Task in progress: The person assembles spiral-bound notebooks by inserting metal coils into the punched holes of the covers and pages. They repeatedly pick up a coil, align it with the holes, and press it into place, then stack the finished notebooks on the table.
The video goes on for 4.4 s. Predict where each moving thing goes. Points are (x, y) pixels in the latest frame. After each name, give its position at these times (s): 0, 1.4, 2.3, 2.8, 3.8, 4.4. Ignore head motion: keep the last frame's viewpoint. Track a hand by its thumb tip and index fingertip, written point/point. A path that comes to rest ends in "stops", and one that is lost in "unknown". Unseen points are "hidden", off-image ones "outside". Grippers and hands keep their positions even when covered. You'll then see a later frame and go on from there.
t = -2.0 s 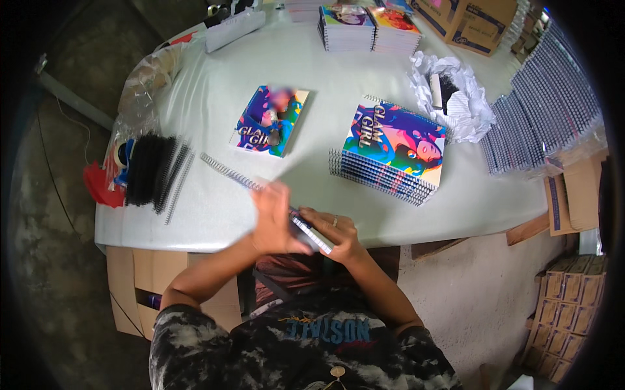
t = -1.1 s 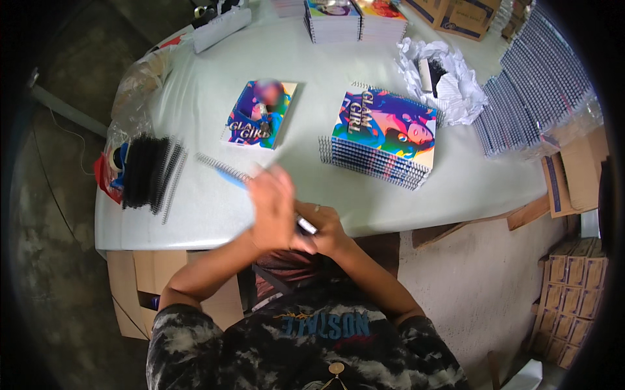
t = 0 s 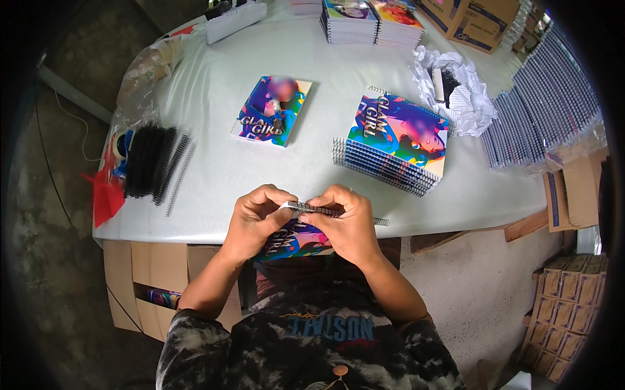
Glam Girl notebook: (298, 237) (400, 127) stops
Glam Girl notebook: (272, 110) (272, 110) (278, 98) (301, 132) (306, 211) (310, 203)
black spiral coil: (327, 212) (383, 153) stops
left hand: (290, 211)/(293, 203) (346, 129)/(343, 122) (252, 121)/(254, 118) (238, 182)/(256, 161) (199, 188)/(193, 180) (175, 201)/(165, 193)
right hand: (303, 217)/(313, 207) (429, 167)/(443, 159) outside (315, 184)/(314, 166) (339, 218)/(330, 207) (348, 212)/(342, 198)

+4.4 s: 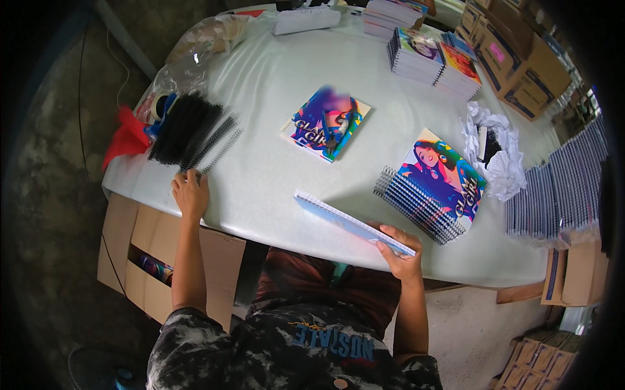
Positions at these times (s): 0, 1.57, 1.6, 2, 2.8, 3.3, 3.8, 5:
Glam Girl notebook: (352, 226) (355, 219) (355, 218) (352, 222) (339, 236) (336, 233) (324, 242) (327, 232)
black spiral coil: (213, 149) (307, 173) (308, 175) (304, 180) (281, 183) (274, 181) (260, 188) (290, 197)
left hand: (203, 178)/(194, 167) (309, 181)/(313, 167) (311, 182)/(313, 168) (300, 178)/(303, 169) (305, 247)/(284, 181) (308, 261)/(302, 206) (309, 251)/(287, 185) (324, 259)/(300, 203)
right hand: (378, 242)/(378, 229) (377, 236)/(375, 222) (376, 237)/(374, 223) (367, 244)/(366, 227) (353, 258)/(354, 240) (348, 252)/(352, 235) (337, 261)/(339, 244) (341, 252)/(338, 239)

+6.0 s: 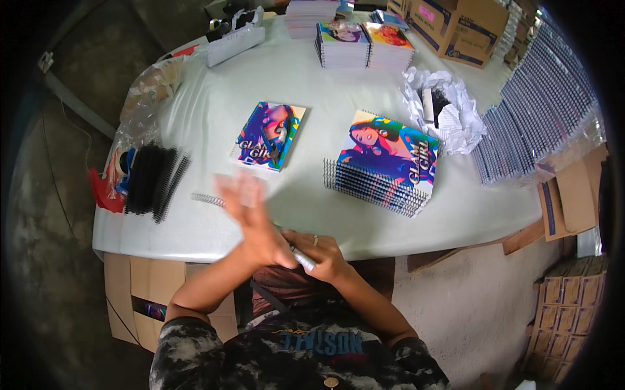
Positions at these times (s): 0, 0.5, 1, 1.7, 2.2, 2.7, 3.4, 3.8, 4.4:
Glam Girl notebook: (288, 246) (274, 207) (296, 270) (287, 266) (340, 233) (397, 143) (386, 149) stops
black spiral coil: (239, 212) (272, 210) (319, 243) (287, 241) (353, 194) (409, 117) (402, 121) (400, 123) (395, 122)
left hand: (307, 234)/(246, 202) (318, 290)/(293, 246) (255, 246)/(258, 238) (282, 247)/(284, 237) (308, 226)/(305, 208) (347, 138)/(341, 134) (330, 149)/(329, 161) (330, 153)/(332, 171) (273, 158)/(272, 145)
right hand: (295, 254)/(287, 232) (299, 247)/(296, 220) (276, 250)/(277, 234) (291, 250)/(297, 242) (402, 213)/(400, 204) (436, 177)/(452, 171) (418, 178)/(432, 168) (423, 184)/(428, 175) (436, 217)/(450, 207)

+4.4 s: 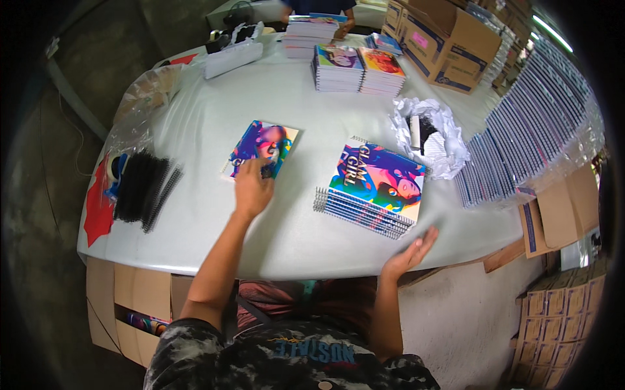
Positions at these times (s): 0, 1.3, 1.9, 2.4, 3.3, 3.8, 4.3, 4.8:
Glam Girl notebook: (262, 149) (302, 231) (303, 225) (303, 223) (301, 227) (299, 232) (293, 241) (289, 249)
black spiral coil: hidden hidden (165, 191) (181, 196) (210, 222) (240, 204) (214, 205) (210, 204)
left hand: (267, 176)/(267, 163) (263, 234)/(265, 223) (160, 218)/(153, 219) (177, 200)/(182, 190) (228, 189)/(235, 209) (243, 208)/(244, 197) (247, 208)/(244, 197) (241, 222)/(242, 188)
right hand: (420, 240)/(434, 230) (321, 244)/(321, 230) (328, 237)/(324, 222) (328, 236)/(326, 222) (328, 238)/(322, 226) (324, 244)/(317, 231) (314, 254)/(310, 239) (310, 260)/(306, 245)

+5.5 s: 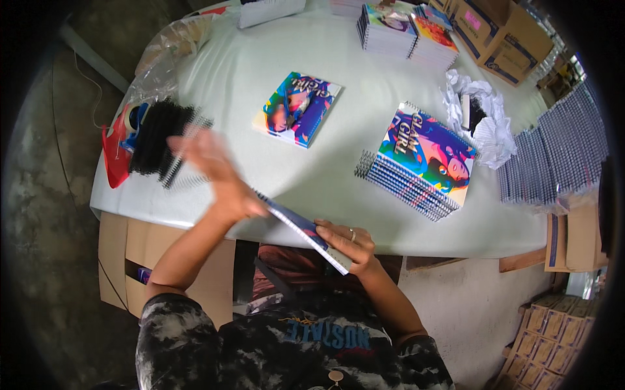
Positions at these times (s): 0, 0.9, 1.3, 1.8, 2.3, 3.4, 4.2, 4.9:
Glam Girl notebook: (301, 230) (301, 236) (311, 219) (305, 210) (308, 193) (301, 240) (427, 151) (427, 151)
black spiral coil: (229, 185) (243, 192) (269, 184) (278, 189) (302, 186) (330, 222) (410, 179) (409, 176)
left hand: (276, 220)/(231, 151) (305, 255)/(278, 195) (313, 277)/(310, 225) (320, 269)/(311, 202) (323, 289)/(341, 239) (286, 218)/(284, 210) (382, 144)/(381, 135) (293, 146)/(301, 129)
right hand: (321, 247)/(319, 228) (315, 249)/(313, 232) (326, 235)/(328, 218) (319, 236)/(319, 218) (323, 228)/(330, 203) (304, 226)/(317, 219) (450, 194)/(464, 187) (342, 215)/(344, 199)

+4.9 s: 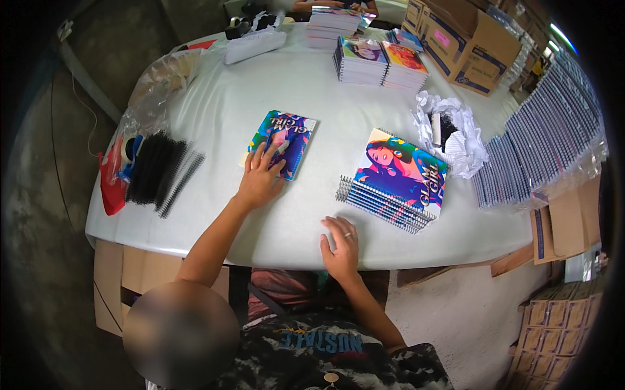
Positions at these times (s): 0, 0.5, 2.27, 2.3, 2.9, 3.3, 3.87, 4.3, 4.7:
Glam Girl notebook: (281, 143) (286, 148) (314, 219) (315, 219) (315, 215) (319, 218) (322, 223) (318, 227) (318, 228)
black spiral coil: hidden hidden (186, 170) (189, 168) (251, 195) (226, 221) (219, 191) (225, 191) (232, 183)
left hand: (277, 177)/(283, 160) (225, 133)/(235, 128) (159, 175)/(169, 167) (155, 177)/(167, 168) (263, 190)/(260, 192) (261, 179)/(260, 201) (271, 197)/(274, 184) (272, 199)/(268, 189) (256, 222)/(270, 191)
right hand: (326, 236)/(327, 221) (320, 239)/(339, 209) (345, 232)/(341, 219) (345, 231)/(342, 218) (347, 227)/(346, 213) (349, 232)/(344, 219) (348, 237)/(342, 224) (343, 240)/(337, 226) (339, 243)/(335, 227)

